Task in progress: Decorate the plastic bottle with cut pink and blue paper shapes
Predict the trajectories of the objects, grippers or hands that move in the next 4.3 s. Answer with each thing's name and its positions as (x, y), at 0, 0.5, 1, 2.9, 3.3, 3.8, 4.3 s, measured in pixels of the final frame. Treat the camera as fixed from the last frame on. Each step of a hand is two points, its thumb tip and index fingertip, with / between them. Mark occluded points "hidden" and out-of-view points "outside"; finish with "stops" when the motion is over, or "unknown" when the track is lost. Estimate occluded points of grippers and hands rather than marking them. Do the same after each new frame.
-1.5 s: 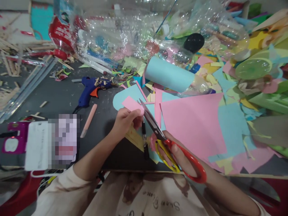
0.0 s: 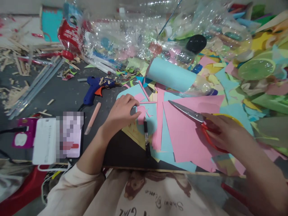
scissors with red and yellow handles: (205, 122) (201, 117) stops
pink paper cutout with rounded ends: (141, 113) (145, 114) (149, 116) (135, 102) (136, 103) (140, 104) (140, 105)
left hand: (138, 112)/(138, 107) (144, 110)/(140, 114) (150, 114)/(146, 115) (137, 104)/(134, 104) (140, 104)/(135, 105) (143, 105)/(138, 107) (143, 105)/(139, 107)
right hand: (204, 126)/(199, 116) (182, 116)/(179, 115) (150, 111)/(152, 115) (231, 80)/(234, 76) (194, 99)/(185, 99) (168, 102)/(162, 101) (161, 110)/(153, 102)

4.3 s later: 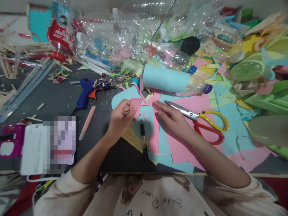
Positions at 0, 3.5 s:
pink paper cutout with rounded ends: (136, 107) (148, 117)
left hand: (139, 108)/(135, 110) (151, 119)/(151, 128)
right hand: (158, 112)/(149, 104) (162, 118)/(151, 113)

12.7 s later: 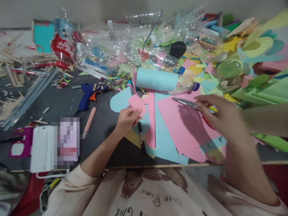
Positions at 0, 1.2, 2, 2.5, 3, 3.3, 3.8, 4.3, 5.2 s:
scissors with red and yellow handles: (198, 106) (205, 109) stops
pink paper cutout with rounded ends: (137, 105) (151, 121) (152, 105) (153, 101) (154, 103) (153, 103) (153, 101) (153, 101) (155, 100)
blue hot glue gun: (89, 92) (89, 92) (89, 92) (89, 92) (109, 91) (120, 91) (128, 99) (130, 99) (127, 98)
left hand: (144, 108)/(138, 119) (158, 124)/(142, 134) (153, 124)/(140, 132) (95, 95)/(94, 94) unknown
right hand: (197, 104)/(192, 101) (151, 115)/(147, 114) (153, 111)/(152, 104) (154, 108)/(151, 96) (152, 110)/(149, 98) (150, 111)/(149, 96) (148, 113)/(148, 95) (148, 114)/(148, 95) (151, 110)/(151, 92)

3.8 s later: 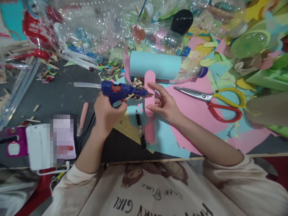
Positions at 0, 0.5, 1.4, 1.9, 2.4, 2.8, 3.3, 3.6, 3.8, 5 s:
pink paper cutout with rounded ends: (150, 93) (149, 93) (152, 91) (153, 91) (157, 90) (157, 89) (157, 90) (156, 90) (156, 90) (148, 94)
blue hot glue gun: (121, 92) (123, 92) (119, 90) (110, 86) (78, 83) (76, 85) stops
thin pink paper strip: (133, 95) (133, 95) (133, 95) (133, 95) (133, 95) (133, 95) (142, 96) (143, 95) (141, 95) hidden
left hand: (121, 101)/(115, 94) (120, 103)/(115, 95) (117, 100)/(114, 97) (110, 97)/(101, 88) (86, 96)/(65, 83) (142, 97)/(141, 91) (139, 98)/(143, 92) (145, 96)/(141, 98) (141, 96)/(140, 94) (149, 106)/(142, 109)
right hand: (144, 107)/(144, 86) (144, 108)/(144, 86) (147, 104)/(148, 83) (148, 104)/(149, 81) (153, 100)/(153, 79) (152, 99)/(153, 80) (150, 100)/(152, 81) (151, 100)/(152, 81) (150, 101)/(152, 81) (145, 110)/(146, 84)

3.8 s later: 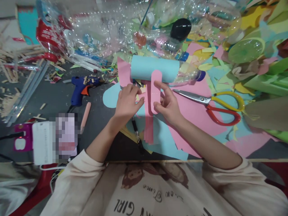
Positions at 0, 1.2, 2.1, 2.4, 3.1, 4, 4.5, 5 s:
pink paper cutout with rounded ends: (156, 92) (148, 95) (145, 97) stops
left hand: (142, 98)/(141, 95) (149, 106)/(142, 109) (145, 105)/(138, 105) (146, 106)/(134, 98) (146, 105)/(135, 98) (147, 106)/(137, 99) (146, 106)/(138, 99) (146, 106)/(142, 105)
right hand: (149, 102)/(152, 83) (145, 110)/(146, 86) (145, 106)/(153, 114) (144, 107)/(153, 115) (144, 106)/(150, 110) stops

